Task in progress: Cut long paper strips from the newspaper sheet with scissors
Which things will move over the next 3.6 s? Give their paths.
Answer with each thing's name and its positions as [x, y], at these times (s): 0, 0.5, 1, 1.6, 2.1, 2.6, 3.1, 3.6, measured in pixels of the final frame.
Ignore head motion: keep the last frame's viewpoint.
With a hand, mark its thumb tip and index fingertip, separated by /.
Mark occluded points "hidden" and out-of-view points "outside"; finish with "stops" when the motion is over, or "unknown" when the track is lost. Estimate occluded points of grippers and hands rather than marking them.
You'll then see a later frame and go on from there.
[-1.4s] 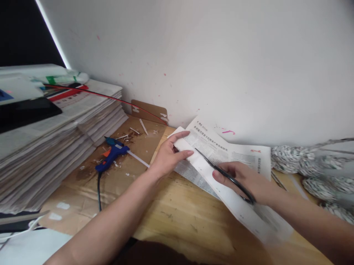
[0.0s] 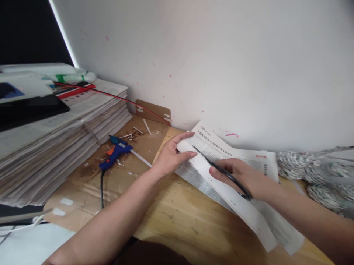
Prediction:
black-handled scissors: [221, 170] [221, 170] [217, 169] [216, 168] [217, 170] [212, 168] [265, 194] outside
printed newspaper sheet: [231, 156] [232, 156] [229, 154] [229, 154] [229, 154] [231, 155] [225, 169] [237, 185]
long newspaper strip: [224, 190] [225, 191] [225, 192] [225, 191] [226, 193] [228, 196] [234, 204] [231, 201]
right hand: [204, 173]/[229, 178] [204, 175]/[230, 177] [204, 173]/[226, 177] [201, 174]/[224, 175] [203, 174]/[225, 175] [198, 172]/[220, 173] [246, 188]/[254, 203] [325, 242]/[324, 264]

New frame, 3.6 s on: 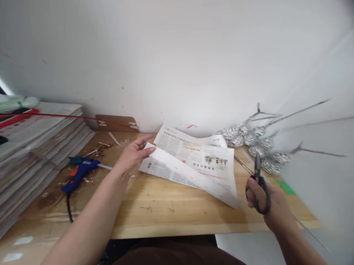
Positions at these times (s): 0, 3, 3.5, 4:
black-handled scissors: [258, 183] [241, 183] stops
long newspaper strip: [191, 174] [135, 188] [159, 172] [178, 150]
left hand: [157, 148]/[154, 136] [61, 177]/[62, 174] [105, 160]/[103, 158] [143, 135]/[141, 133]

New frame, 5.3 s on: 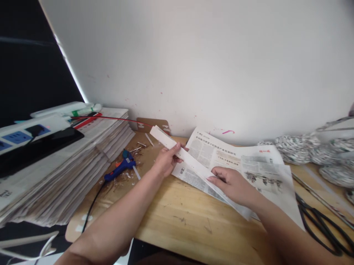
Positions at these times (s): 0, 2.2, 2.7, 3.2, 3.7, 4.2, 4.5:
printed newspaper sheet: [238, 168] [238, 168] [238, 168] [238, 168] [228, 173] [218, 146] [208, 135]
long newspaper strip: [197, 169] [210, 172] [210, 173] [216, 164] [184, 157] [174, 145] [170, 141]
right hand: [208, 176]/[218, 184] [207, 176]/[211, 181] [207, 176]/[212, 181] [213, 169]/[206, 164] [268, 155]/[275, 161] [277, 140]/[272, 140] [256, 121]/[255, 120]

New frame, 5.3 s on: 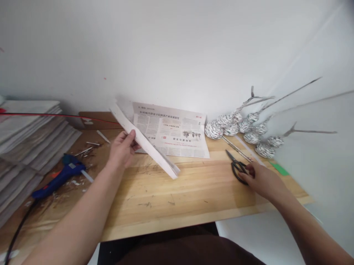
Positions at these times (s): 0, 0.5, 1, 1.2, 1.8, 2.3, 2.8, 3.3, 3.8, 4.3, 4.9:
black-handled scissors: [237, 167] [199, 161] [167, 150] [167, 147] [168, 150] [163, 159] [167, 149] [153, 169] [151, 175] [155, 168] [160, 163]
long newspaper strip: [144, 142] [147, 144] [144, 141] [151, 144] [123, 143] [131, 148] [142, 135] [111, 133] [112, 134] [124, 134] [126, 132]
left hand: [135, 129]/[132, 134] [142, 135]/[140, 136] [143, 133]/[140, 132] [145, 140]/[152, 130] [157, 145]/[153, 144] [129, 126]/[132, 138] [163, 147]/[164, 152] [128, 126]/[135, 137] [127, 128]/[135, 137] [143, 133]/[146, 143] [155, 150]/[149, 142]
right hand: [240, 171]/[245, 172] [197, 167]/[206, 168] [162, 166]/[172, 159] [163, 162]/[172, 159] [159, 171]/[170, 163] [160, 181]/[168, 173] [158, 163]/[168, 160] [157, 177]/[162, 189] [152, 182]/[161, 192] [163, 171]/[160, 187] [169, 167]/[159, 182]

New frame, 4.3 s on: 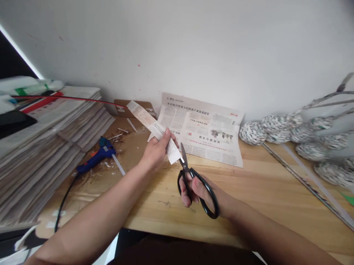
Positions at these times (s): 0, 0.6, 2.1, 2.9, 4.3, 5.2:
black-handled scissors: [190, 179] [195, 175] [198, 174] [200, 174] stops
long newspaper strip: [152, 127] [155, 125] [160, 128] [166, 131] [167, 133] [171, 136]
left hand: [171, 128]/[173, 139] [183, 150]/[176, 139] [184, 143]/[184, 147] [182, 143]/[180, 144] stops
right hand: [193, 179]/[184, 192] [200, 175]/[184, 187] [199, 167]/[195, 188] [195, 170]/[196, 188] [193, 168]/[198, 184] [194, 165]/[198, 186]

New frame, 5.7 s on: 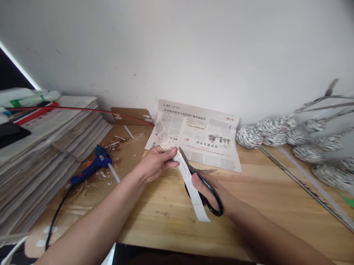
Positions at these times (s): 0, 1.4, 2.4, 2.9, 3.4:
long newspaper strip: [174, 151] [181, 158] [181, 161] [184, 166] [182, 166]
left hand: [180, 151]/[179, 152] [182, 153]/[177, 147] [175, 143]/[179, 143] [183, 155]/[181, 151] [182, 154]/[179, 150]

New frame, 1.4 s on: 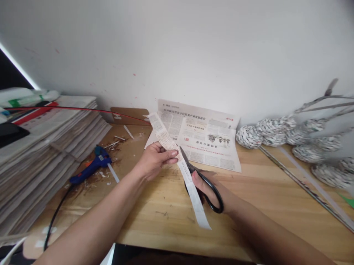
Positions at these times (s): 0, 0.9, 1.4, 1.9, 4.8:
long newspaper strip: [180, 158] [180, 161] [183, 166] [182, 166] [190, 182]
left hand: [181, 153]/[176, 147] [175, 143]/[178, 143] [182, 155]/[180, 151] [182, 154]/[178, 150] [184, 156]/[183, 154]

